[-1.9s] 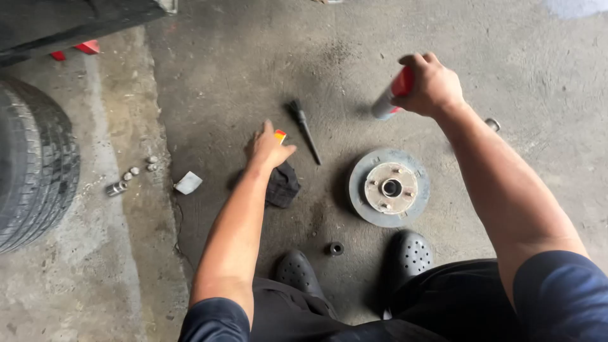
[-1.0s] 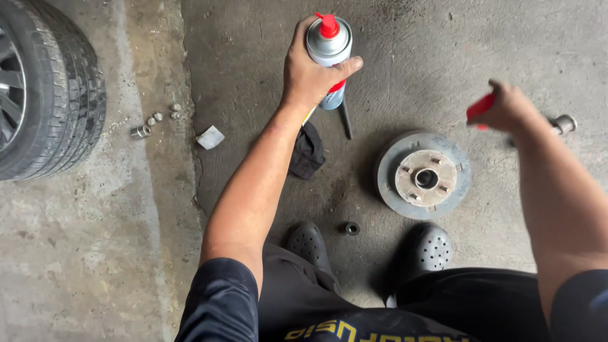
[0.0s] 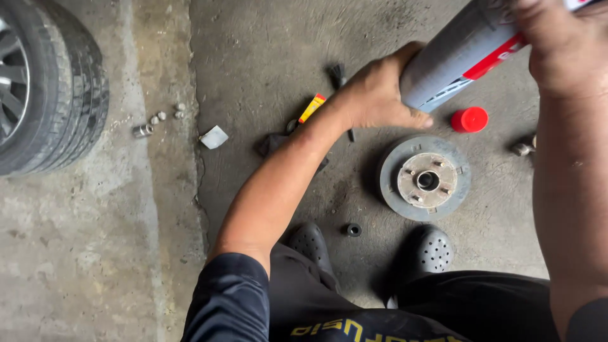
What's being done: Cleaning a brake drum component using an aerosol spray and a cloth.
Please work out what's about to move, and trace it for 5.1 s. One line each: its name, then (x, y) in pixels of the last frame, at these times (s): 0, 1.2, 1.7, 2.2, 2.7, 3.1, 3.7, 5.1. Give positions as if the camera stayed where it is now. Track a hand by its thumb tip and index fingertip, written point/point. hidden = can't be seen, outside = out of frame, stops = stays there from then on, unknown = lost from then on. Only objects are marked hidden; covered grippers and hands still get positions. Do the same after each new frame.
aerosol spray can: (475, 46) (510, 45) (487, 40) (451, 40) (420, 40) (429, 45) outside hidden
left hand: (427, 124)/(432, 53) (334, 122)/(321, 107) (330, 124)/(317, 114) (329, 124)/(316, 115) (332, 124)/(319, 113) (332, 120)/(319, 112) (331, 120)/(318, 112) (327, 119)/(315, 109)
right hand: (485, 33)/outside (494, 27)/outside (469, 21)/outside (441, 26)/outside (413, 51)/outside (418, 69)/(431, 6) outside unknown

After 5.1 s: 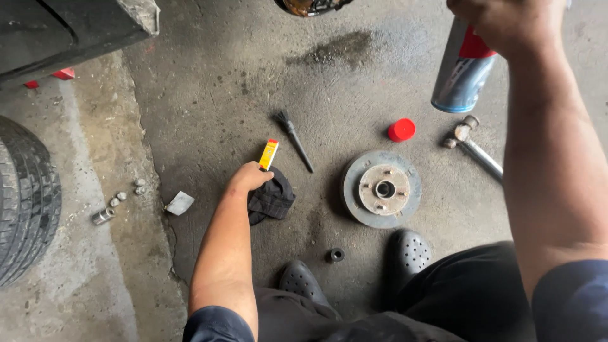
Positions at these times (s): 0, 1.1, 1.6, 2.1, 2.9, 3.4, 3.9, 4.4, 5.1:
aerosol spray can: hidden (411, 46) (389, 65) (384, 66) (377, 76) (391, 79) (381, 88) (438, 60) (417, 73)
left hand: (272, 177)/(259, 171) (273, 177)/(259, 171) (273, 178)/(260, 174) (272, 178)/(260, 173) (273, 176)/(261, 172) (273, 176)/(261, 173) (274, 176)/(260, 172) (276, 175)/(262, 168) (354, 205)/(344, 189)

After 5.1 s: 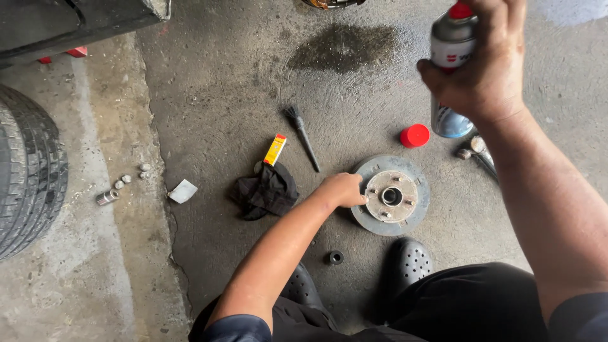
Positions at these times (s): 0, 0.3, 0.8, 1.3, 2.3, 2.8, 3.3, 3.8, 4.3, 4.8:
aerosol spray can: (452, 74) (434, 74) (469, 70) (450, 55) (423, 40) (378, 66) (489, 84) (471, 179) (481, 179) (474, 185)
left hand: (363, 201)/(355, 183) (365, 202)/(355, 187) (371, 212)/(362, 191) (375, 213)/(363, 193) (380, 217)/(370, 197) (379, 218)/(369, 199) (396, 231)/(389, 209) (392, 221)/(404, 197) (393, 215)/(387, 172) (387, 242)/(408, 223)
right hand: (431, 65)/(469, 8) (414, 67)/(444, 2) (443, 62)/outside (424, 46)/outside (399, 31)/outside (379, 79)/(373, 22) (474, 80)/(509, 31) (453, 175)/(479, 130) (466, 176)/(494, 137) (455, 184)/(481, 146)

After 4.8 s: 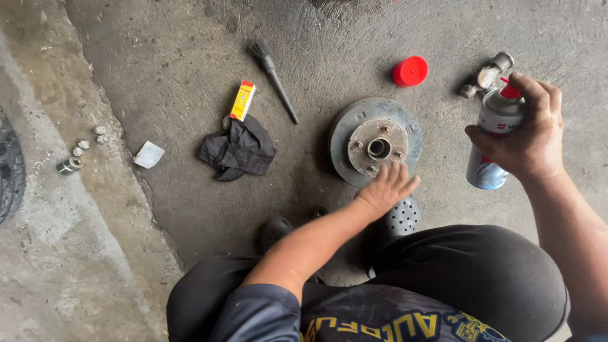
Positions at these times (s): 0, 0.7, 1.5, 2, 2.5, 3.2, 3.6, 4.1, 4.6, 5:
aerosol spray can: (496, 139) (487, 158) hidden hidden (201, 146) (176, 230) (181, 219) (188, 225) (192, 208) (185, 204)
metal brake drum: (376, 143) (376, 143) (385, 127) (248, 195) (96, 229) (119, 245) (114, 247) (115, 237) (110, 239) (120, 210)
left hand: (388, 188)/(414, 170) (394, 177)/(415, 161) (392, 172)/(404, 100) (255, 210)/(233, 163) (106, 249)/(62, 231) (56, 265)/(72, 257) (66, 262)/(77, 255) (58, 255)/(69, 247) (58, 248)/(61, 243) (66, 180)/(74, 189)
right hand: (473, 134)/(519, 87) (466, 151)/(507, 97) unknown

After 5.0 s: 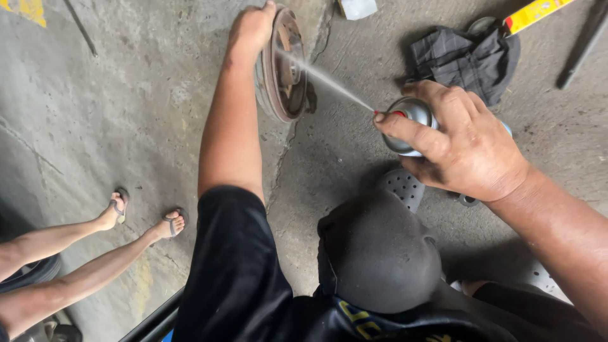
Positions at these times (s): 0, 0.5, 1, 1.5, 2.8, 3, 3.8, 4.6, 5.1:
aerosol spray can: (423, 131) (452, 133) (462, 167) (401, 171) (386, 113) (397, 72) (407, 69) (440, 79) outside
metal brake drum: (282, 65) (289, 73) (259, 96) (253, 106) hidden hidden (262, 33) (276, 44) (435, 77)
left hand: outside/(263, 14) (281, 2)/(272, 9) (232, 53)/(235, 44) (213, 91)/(223, 76) unknown
right hand: (408, 161)/(383, 119) (422, 151)/(404, 104) (424, 151)/(429, 87) (389, 172)/(373, 114) (393, 152)/(370, 104) (398, 128)/(396, 67) (396, 121)/(392, 58) (429, 125)/(419, 62) outside

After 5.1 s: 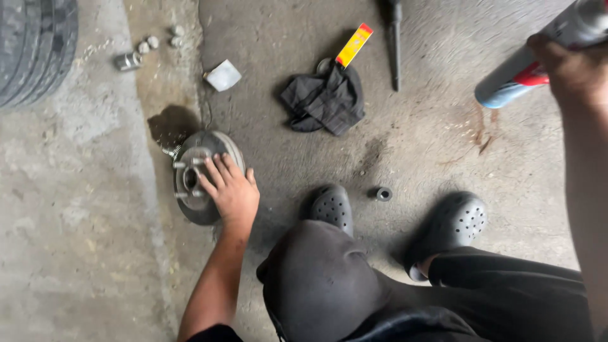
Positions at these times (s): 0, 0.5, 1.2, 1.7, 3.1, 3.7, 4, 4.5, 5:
aerosol spray can: (541, 62) (545, 58) (591, 83) stops
metal brake drum: (209, 177) (237, 176) stops
black cloth rag: (323, 99) (323, 99) (376, 110) outside outside outside outside outside outside
left hand: (252, 170)/(225, 154) (279, 156)/(265, 130) (438, 47)/(424, 53) outside outside outside outside outside outside
right hand: (532, 58)/(552, 41) (545, 72)/outside (455, 95)/(471, 34) outside unknown

